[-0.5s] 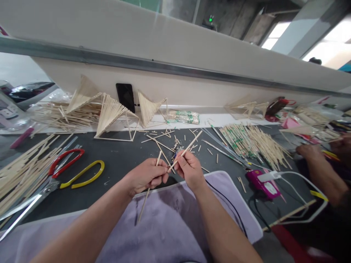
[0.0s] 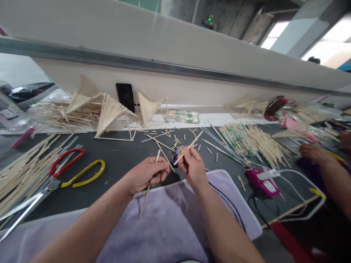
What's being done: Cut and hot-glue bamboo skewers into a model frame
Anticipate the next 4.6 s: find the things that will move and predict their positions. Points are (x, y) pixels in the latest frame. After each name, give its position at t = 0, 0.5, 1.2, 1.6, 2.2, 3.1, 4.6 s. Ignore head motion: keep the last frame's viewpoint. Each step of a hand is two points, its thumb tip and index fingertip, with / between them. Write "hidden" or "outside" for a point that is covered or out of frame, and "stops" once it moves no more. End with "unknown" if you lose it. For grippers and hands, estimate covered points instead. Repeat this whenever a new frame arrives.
thin bamboo skewer: (150, 184) (158, 171) (166, 177) (170, 178) (154, 150) (165, 153) (162, 154)
thin bamboo skewer: (188, 148) (159, 174) (195, 157) (196, 159) (180, 161) (179, 154) (173, 157)
left hand: (170, 163)/(169, 171) (168, 157)/(176, 160) (163, 181)/(173, 183) (167, 175)/(171, 179) (155, 153)/(160, 150) (166, 153)/(166, 162) (165, 155)/(171, 156)

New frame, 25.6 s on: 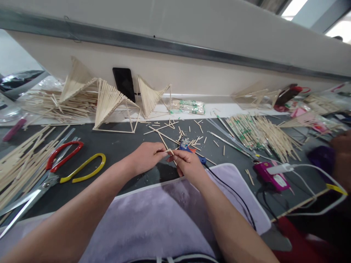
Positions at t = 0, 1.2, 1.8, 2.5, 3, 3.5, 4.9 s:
left hand: (166, 153)/(166, 158) (164, 153)/(162, 160) (164, 154)/(163, 160) (165, 153)/(162, 161) (164, 153)/(162, 161) (169, 156)/(163, 162) (163, 158)/(160, 164)
right hand: (173, 157)/(166, 154) (172, 158)/(165, 156) (171, 158)/(165, 158) (171, 159)/(164, 157) (171, 159)/(164, 159) stops

